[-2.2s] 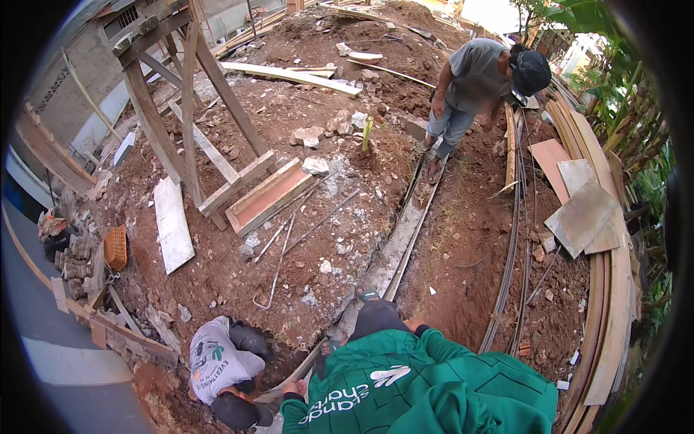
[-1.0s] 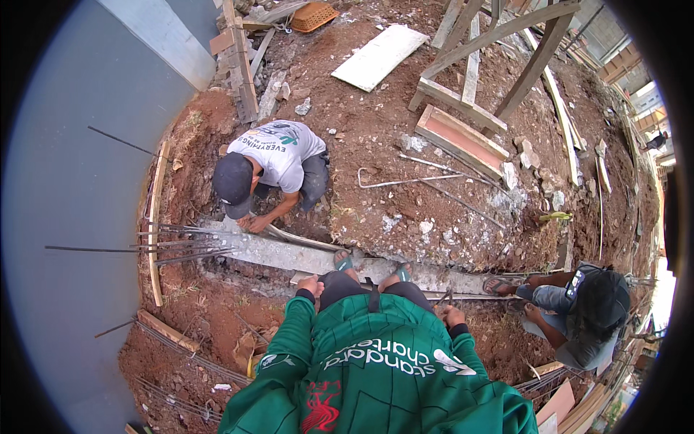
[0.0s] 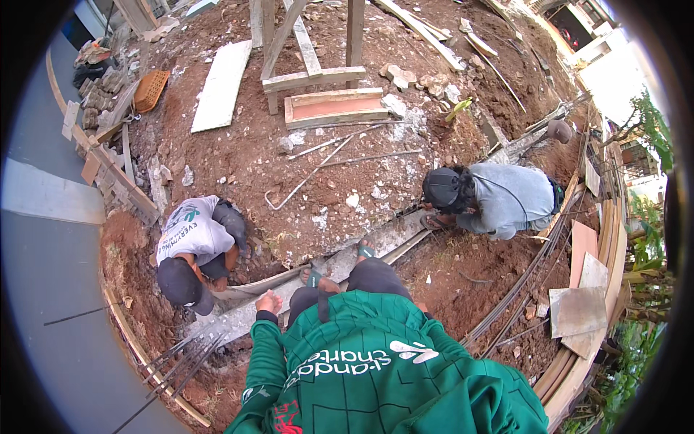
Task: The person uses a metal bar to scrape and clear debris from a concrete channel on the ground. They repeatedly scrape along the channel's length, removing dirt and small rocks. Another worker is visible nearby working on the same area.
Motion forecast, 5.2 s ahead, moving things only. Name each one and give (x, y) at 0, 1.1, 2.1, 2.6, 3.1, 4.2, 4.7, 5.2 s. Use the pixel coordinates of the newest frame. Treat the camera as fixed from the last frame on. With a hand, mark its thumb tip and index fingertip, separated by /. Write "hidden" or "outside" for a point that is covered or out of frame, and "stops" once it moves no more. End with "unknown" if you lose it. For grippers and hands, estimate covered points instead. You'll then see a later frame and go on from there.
left hand: (268, 291)/(273, 294) (274, 304)/(279, 308) (246, 206)/(250, 192) unknown
right hand: (406, 302)/(409, 306) (410, 267)/(409, 274) (367, 325)/(368, 328) (368, 319)/(367, 323) (362, 324)/(365, 325) (367, 321)/(368, 326) (364, 313)/(367, 316) (385, 313)/(390, 315)

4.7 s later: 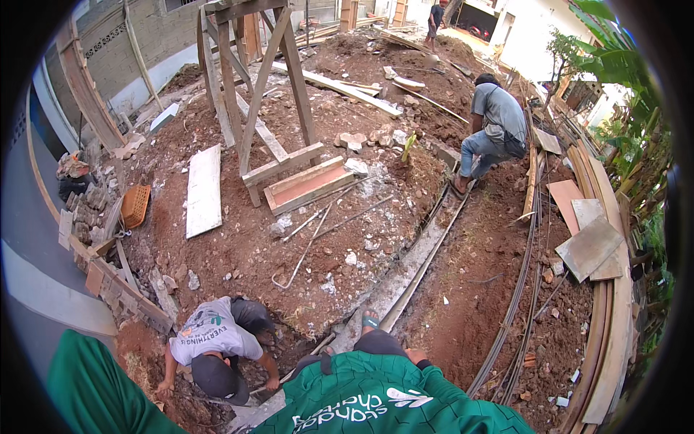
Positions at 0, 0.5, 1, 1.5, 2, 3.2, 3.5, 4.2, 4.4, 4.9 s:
metal pincers: hidden hidden (415, 275) (395, 274) (409, 263) (309, 336) (294, 336) (272, 335) (277, 340) (287, 359)
cement-stained plywood formwork board: (306, 361) (306, 361) (306, 361) (306, 361) (306, 361) (306, 361) (306, 361) (283, 362) (289, 364) (291, 368)
right hand: (404, 351)/(407, 353) (423, 343)/(429, 344) (421, 276)/(425, 280) (401, 268)/(406, 272) (423, 271)/(422, 270) (309, 327)/(310, 322) (291, 333)/(291, 326) (267, 345)/(271, 340) (274, 350)/(278, 346) (287, 367)/(285, 359)

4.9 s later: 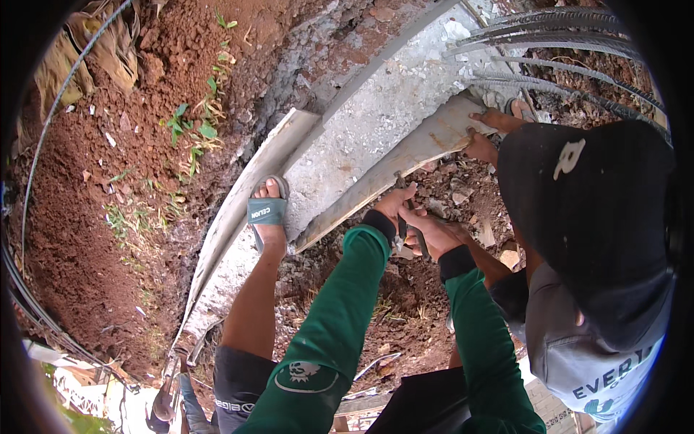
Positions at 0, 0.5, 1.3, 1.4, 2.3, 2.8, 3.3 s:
metal pincers: (404, 215) (403, 212) (391, 244) (405, 309) (466, 415) outside outside
cement-stained plywood formwork board: (395, 166) (400, 167) (416, 172) (434, 211) (579, 241) stops
left hand: (418, 185)/(419, 201) (415, 208)/(416, 212) (406, 261)/(407, 264) (419, 317)/(417, 319) outside outside (218, 420)/(221, 403)
right hand: (410, 207)/(410, 226) (393, 232)/(401, 235) (379, 278)/(386, 274) (386, 333)/(396, 324) outside/(474, 427) outside outside

